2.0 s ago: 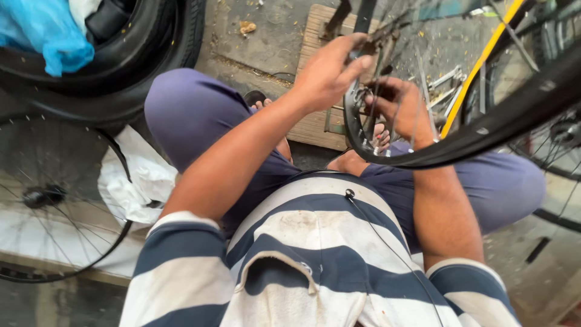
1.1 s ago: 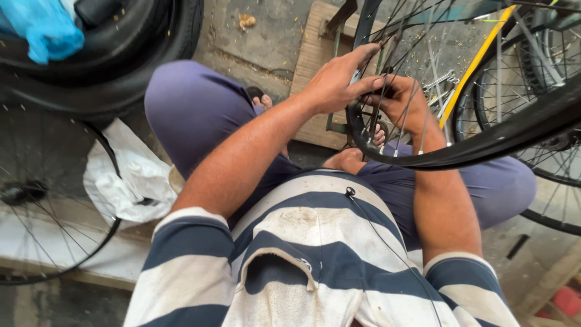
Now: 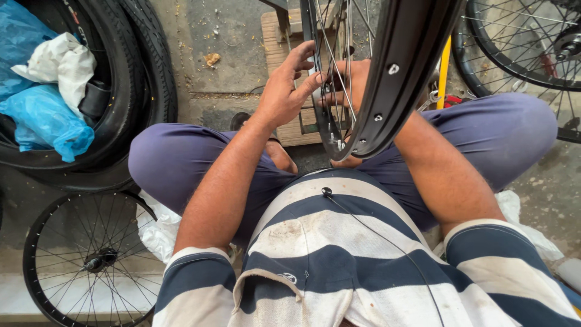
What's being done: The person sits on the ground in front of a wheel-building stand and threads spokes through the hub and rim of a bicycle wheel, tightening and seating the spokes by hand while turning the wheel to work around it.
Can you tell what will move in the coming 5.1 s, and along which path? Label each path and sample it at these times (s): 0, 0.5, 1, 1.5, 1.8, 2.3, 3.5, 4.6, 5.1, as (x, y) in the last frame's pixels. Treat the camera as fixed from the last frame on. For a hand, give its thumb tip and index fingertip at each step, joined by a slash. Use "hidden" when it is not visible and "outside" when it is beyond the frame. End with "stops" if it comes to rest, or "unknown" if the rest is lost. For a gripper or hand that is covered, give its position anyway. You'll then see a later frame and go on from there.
small round metal spoke wrench: (327, 88) (333, 89) (334, 86) (334, 85) (334, 84) (323, 92) (327, 90) (342, 63) (342, 64)
left hand: (325, 78)/(311, 41) (331, 79)/(319, 45) (331, 78)/(320, 44) (330, 78)/(317, 43) (331, 76)/(318, 41) (320, 75)/(310, 41) (326, 78)/(308, 34) (321, 151)/(319, 132) (326, 152)/(324, 134)
right hand: (321, 102)/(328, 82) (322, 101)/(335, 84) (330, 97)/(327, 83) (323, 101)/(333, 85) (330, 97)/(326, 81) (334, 96)/(328, 81) (329, 99)/(325, 80) (349, 60)/(349, 51) (350, 63)/(349, 56)

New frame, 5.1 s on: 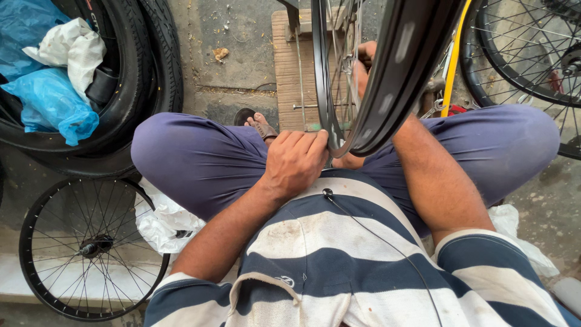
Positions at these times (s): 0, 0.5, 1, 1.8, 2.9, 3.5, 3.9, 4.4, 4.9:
black spoked bicycle wheel without tire: (379, 56) (384, 59) (388, 54) (436, 22) (441, 28) (421, 50) (387, 63) (396, 65) (400, 62)
small round metal spoke wrench: (349, 64) (350, 64) (346, 69) (353, 83) (351, 84) (340, 84) (335, 80) stops
left hand: (327, 150)/(326, 131) (331, 155)/(328, 139) (335, 155)/(331, 139) (354, 62)/(346, 39) (356, 62)/(347, 37) (336, 63)/(331, 37) stops
right hand: (356, 62)/(356, 56) (356, 62)/(357, 54) (350, 65)/(350, 58) (350, 90)/(355, 79) (356, 91)/(346, 71) (335, 98)/(339, 71) (334, 90)/(335, 67) (326, 94)/(336, 77) (332, 92)/(335, 76)

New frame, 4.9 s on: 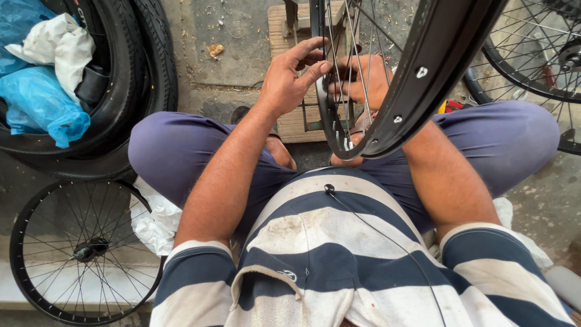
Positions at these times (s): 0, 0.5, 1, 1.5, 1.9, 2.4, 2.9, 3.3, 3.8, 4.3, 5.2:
black spoked bicycle wheel without tire: (395, 62) (385, 64) (394, 61) (386, 57) (391, 58) (393, 58) (394, 58) (393, 59) (408, 46) (410, 49) (396, 52)
small round metal spoke wrench: (332, 80) (329, 84) (327, 86) (342, 62) (346, 58) (345, 60) (344, 61) (344, 62) (333, 82) (328, 87) (323, 88)
left hand: (329, 66)/(324, 38) (327, 68)/(323, 39) (327, 67)/(322, 37) (363, 157)/(346, 140) (326, 156)/(322, 137) (339, 162)/(331, 143) (332, 156)/(329, 142) (333, 157)/(328, 141) (333, 154)/(329, 135) (333, 152)/(330, 135) (338, 152)/(331, 132)
right hand: (328, 92)/(331, 76) (316, 99)/(339, 77) (327, 93)/(325, 79) (343, 63)/(347, 49) (346, 60)/(351, 48) (344, 59)/(351, 47) (344, 61)/(351, 45) (344, 58)/(349, 47) (335, 80)/(337, 68) (329, 95)/(329, 77) (326, 89)/(321, 73)

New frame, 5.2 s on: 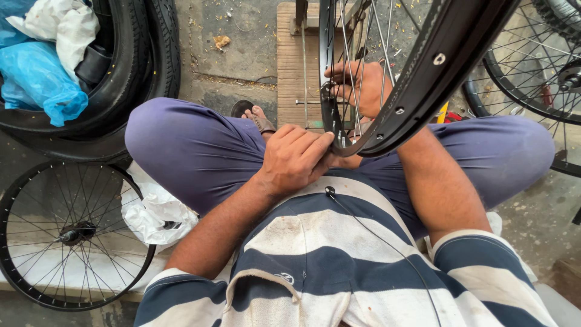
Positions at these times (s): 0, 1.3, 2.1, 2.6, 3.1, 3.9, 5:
black spoked bicycle wheel without tire: (404, 59) (397, 59) (397, 55) (392, 22) outside outside (397, 39)
small round metal spoke wrench: (329, 89) (352, 56) (358, 51) hidden hidden hidden hidden
left hand: (339, 154)/(334, 132) (329, 150)/(327, 132) (329, 150)/(327, 130) (320, 136)/(318, 116) (294, 76)/(294, 70) (298, 64)/(295, 63) (306, 42)/(351, 12)
right hand: (331, 90)/(327, 73) (356, 53)/(358, 44) (359, 47)/(361, 41) (357, 53)/(358, 50) (354, 49)/(356, 49) (347, 69)/(343, 71) unknown

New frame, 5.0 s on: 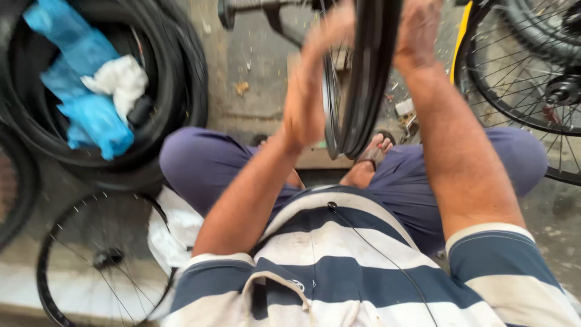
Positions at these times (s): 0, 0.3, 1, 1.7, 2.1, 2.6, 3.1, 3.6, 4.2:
black spoked bicycle wheel without tire: (361, 59) (372, 69) (364, 67) (364, 67) (364, 67) (362, 11) outside outside outside
left hand: (306, 77)/(341, 53) (285, 104)/(293, 109) (298, 103)/(301, 107) (286, 98)/(294, 100) (285, 134)/(279, 98) (367, 121)/(319, 57) (358, 96)/(333, 39) outside outside

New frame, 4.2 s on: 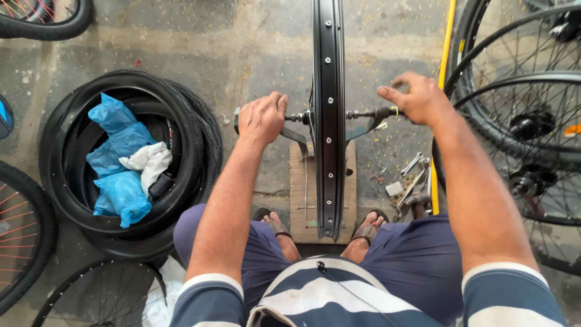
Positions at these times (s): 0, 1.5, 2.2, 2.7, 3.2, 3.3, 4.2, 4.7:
black spoked bicycle wheel without tire: (328, 116) (309, 111) (310, 109) (315, 108) (323, 102) (321, 100) outside (574, 214)
truing stand clamp screw with round knob: (403, 111) (413, 111) (411, 105) (413, 104) stops
left hand: (286, 96)/(280, 103) (307, 66)/(313, 68) (304, 62)/(313, 67) (312, 69)/(315, 75) (318, 63)/(319, 72) (318, 58)/(318, 69) outside (285, 188)/(278, 174)
right hand: (385, 90)/(400, 86) (406, 106)/(396, 96) (411, 94)/(403, 86) (418, 99)/(412, 83) (423, 99)/(422, 83) (426, 93)/(426, 77) outside outside

